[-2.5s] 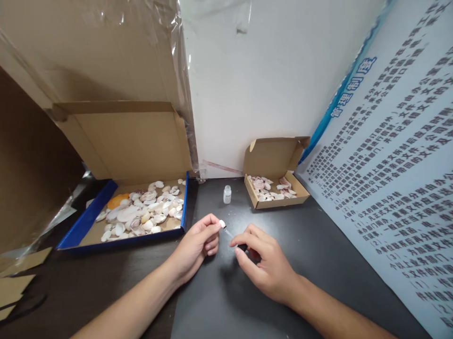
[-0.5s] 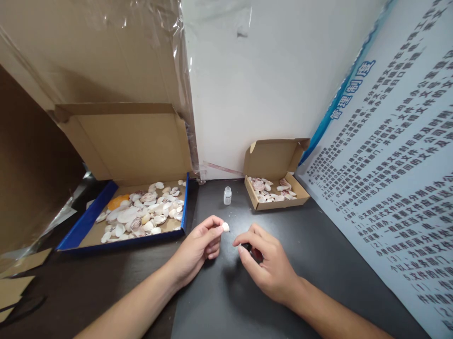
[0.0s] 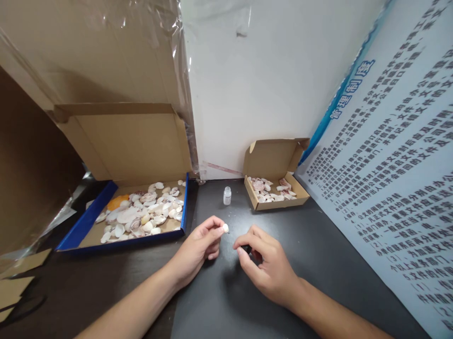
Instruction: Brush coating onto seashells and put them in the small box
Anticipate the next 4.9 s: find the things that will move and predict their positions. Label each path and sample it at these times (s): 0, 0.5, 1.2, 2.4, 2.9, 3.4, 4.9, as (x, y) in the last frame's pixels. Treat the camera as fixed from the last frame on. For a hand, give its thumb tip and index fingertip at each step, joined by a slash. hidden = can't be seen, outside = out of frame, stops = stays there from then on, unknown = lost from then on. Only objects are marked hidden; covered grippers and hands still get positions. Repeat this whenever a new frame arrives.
small brush with black cap handle: (243, 246) (243, 247) (247, 236) (239, 243) (238, 245) stops
right hand: (242, 251)/(234, 253) (242, 252)/(235, 253) (245, 242)/(240, 248) (240, 248)/(237, 255) (240, 249)/(237, 256) stops

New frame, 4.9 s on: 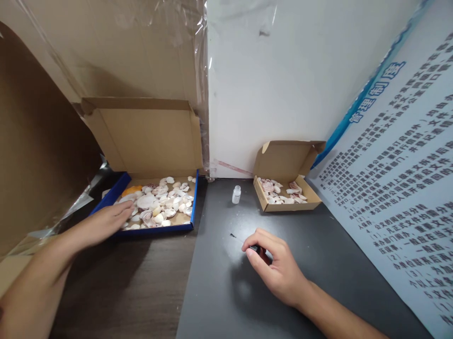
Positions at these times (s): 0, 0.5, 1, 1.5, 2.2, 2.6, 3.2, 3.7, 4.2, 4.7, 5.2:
small brush with black cap handle: (249, 246) (249, 245) (249, 246) (250, 245) (250, 239) (246, 241) (250, 239) (251, 237) (245, 241) (249, 228) (257, 166)
small white seashell: hidden hidden hidden hidden (231, 227) (230, 229) (230, 233) (230, 229) (227, 227) (218, 226) (225, 211)
right hand: (248, 250)/(245, 257) (248, 251)/(245, 257) (249, 251)/(246, 257) (249, 251)/(245, 258) (254, 245)/(246, 247) (251, 245)/(244, 249) (253, 240)/(246, 247) (253, 238)/(246, 246) (249, 240)/(243, 248) (250, 231)/(245, 227) (257, 167)/(252, 171)

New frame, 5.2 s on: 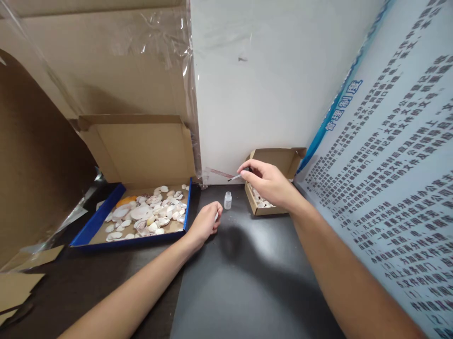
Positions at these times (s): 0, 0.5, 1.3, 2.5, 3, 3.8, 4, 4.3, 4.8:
small brush with black cap handle: (242, 173) (241, 183) (243, 182) (244, 187) (244, 192) (243, 194) (245, 193) (249, 191) (256, 182)
left hand: (219, 209)/(219, 215) (229, 205)/(227, 199) (237, 206)/(231, 209) (235, 206)/(229, 209) (236, 207)/(231, 210) (237, 208)/(231, 211) (237, 208)/(232, 211) (238, 207)/(232, 210) (233, 203)/(231, 205)
right hand: (242, 174)/(238, 177) (244, 183)/(241, 181) (246, 182)/(236, 176) (242, 187)/(244, 190) (243, 187)/(247, 196) (243, 189)/(253, 201) (245, 188)/(256, 202) (248, 185)/(259, 200) (257, 175)/(263, 188)

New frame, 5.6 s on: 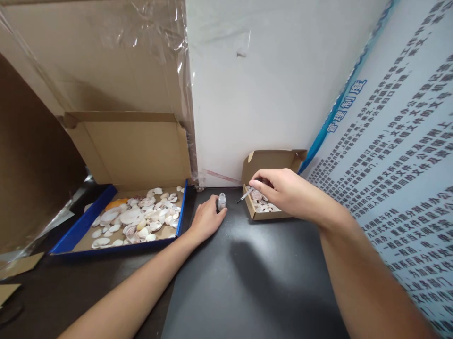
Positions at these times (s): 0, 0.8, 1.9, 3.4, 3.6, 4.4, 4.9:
small brush with black cap handle: (250, 190) (243, 196) (237, 223) (234, 238) (237, 233) (233, 242) (235, 239)
left hand: (223, 208)/(222, 204) (222, 235)/(218, 240) (216, 234)/(213, 232) (225, 235)/(216, 235) stops
right hand: (252, 181)/(255, 192) (242, 189)/(245, 196) (241, 223)/(239, 222) (236, 243)/(231, 239) (236, 242)/(232, 240) (234, 246)/(231, 248) (237, 246)/(236, 246)

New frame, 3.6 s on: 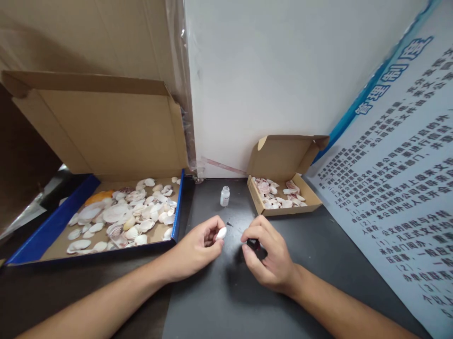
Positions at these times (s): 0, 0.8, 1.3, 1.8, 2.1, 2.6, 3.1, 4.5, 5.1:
small brush with black cap handle: (246, 238) (242, 250) (245, 246) (245, 243) (246, 242) (239, 240) (235, 243) (241, 236) (240, 242)
right hand: (245, 249)/(241, 248) (244, 255)/(240, 258) (247, 254)/(246, 256) (244, 252)/(245, 256) (245, 253)/(244, 258) stops

